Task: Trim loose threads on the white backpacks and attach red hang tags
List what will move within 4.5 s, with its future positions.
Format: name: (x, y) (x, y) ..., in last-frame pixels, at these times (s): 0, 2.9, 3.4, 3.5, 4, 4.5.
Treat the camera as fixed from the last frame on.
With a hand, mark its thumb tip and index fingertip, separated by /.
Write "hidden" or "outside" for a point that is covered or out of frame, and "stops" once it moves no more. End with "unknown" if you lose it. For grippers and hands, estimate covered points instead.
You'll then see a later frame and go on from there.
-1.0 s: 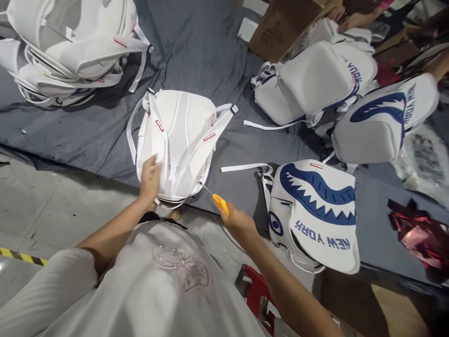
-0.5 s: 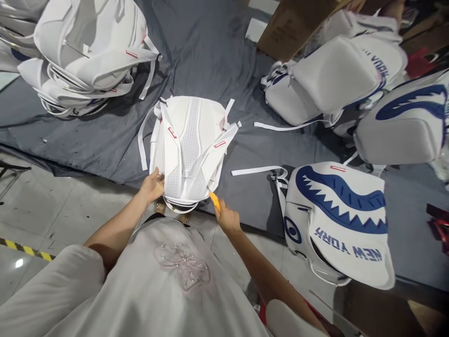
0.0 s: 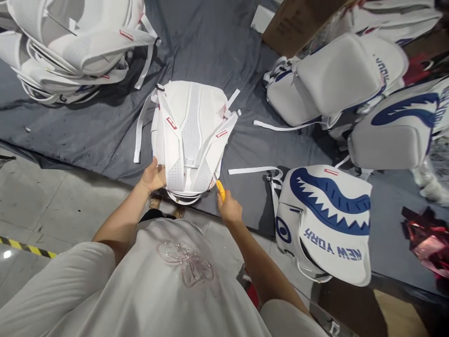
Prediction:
orange air blow gun: (220, 190) hidden hidden hidden (213, 185) (217, 191)
white shark-print backpack: (191, 140) (206, 153) (218, 149) (211, 135) (195, 121) (191, 122)
left hand: (157, 151)/(178, 157) (195, 126)/(186, 134) (228, 164)/(231, 170) (224, 146)/(225, 152) (208, 106)/(196, 116) (207, 100)/(195, 113)

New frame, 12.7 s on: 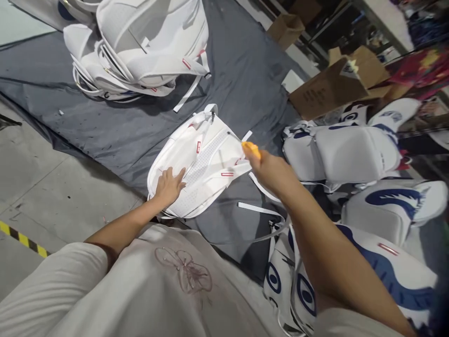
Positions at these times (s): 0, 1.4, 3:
white shark-print backpack: (196, 167) (203, 168) (207, 165)
left hand: (183, 183)/(183, 169) (162, 170)/(167, 170) (166, 160)/(184, 170)

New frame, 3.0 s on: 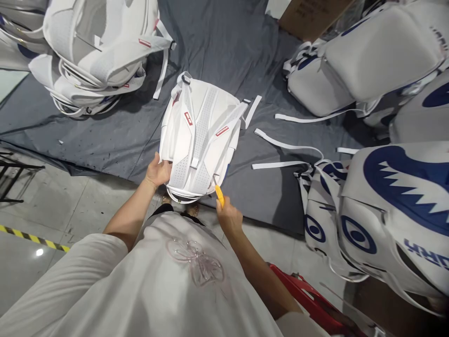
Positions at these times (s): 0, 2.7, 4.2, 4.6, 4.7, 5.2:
orange air blow gun: hidden (235, 223) (246, 177) (242, 198) (238, 189) (229, 169)
white shark-print backpack: (200, 139) (217, 151) (227, 120) (225, 122) (225, 123) (241, 123)
left hand: (158, 149)/(179, 152) (192, 200)/(190, 182) (245, 108)/(230, 117) (237, 105)/(221, 117) (241, 107)/(224, 119) (242, 109)/(225, 120)

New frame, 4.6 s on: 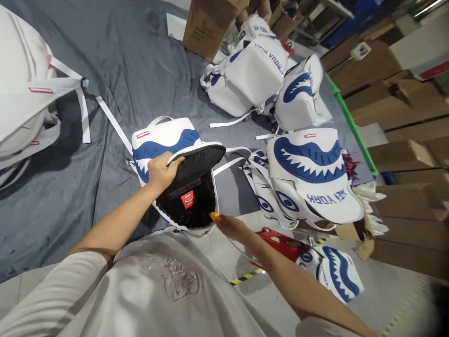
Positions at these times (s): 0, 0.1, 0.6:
orange air blow gun: (215, 218) (208, 211) (193, 192)
white shark-print backpack: (177, 173) (178, 174) (191, 170)
right hand: (214, 216)/(217, 218) (208, 214)/(212, 214) (192, 193)/(196, 188)

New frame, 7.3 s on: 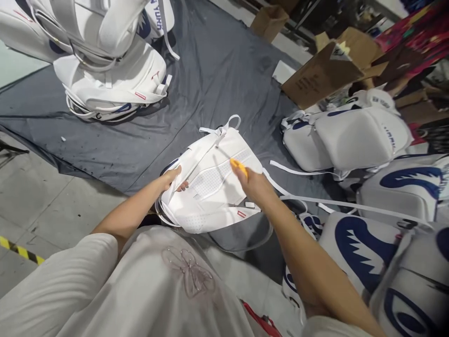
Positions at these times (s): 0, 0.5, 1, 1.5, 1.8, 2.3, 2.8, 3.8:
orange air blow gun: (238, 168) (219, 183) (217, 183) (246, 213) (237, 216) (297, 247) (265, 242) (210, 236)
white shark-print backpack: (210, 183) (213, 183) (212, 180) (214, 181) (213, 180) (211, 178) (223, 178) (219, 173)
left hand: (181, 166)/(188, 180) (182, 165)/(190, 180) (182, 166)/(191, 183) (194, 173)/(198, 177) (195, 183)/(192, 167) (212, 198)/(210, 199) (223, 213)/(223, 199) (179, 163)/(190, 175)
right hand: (228, 176)/(228, 180) (218, 181)/(221, 188) (215, 187)/(215, 192) (259, 207)/(260, 229) (252, 208)/(246, 217) (300, 243)/(303, 271) (264, 250)/(253, 248) (207, 239)/(208, 239)

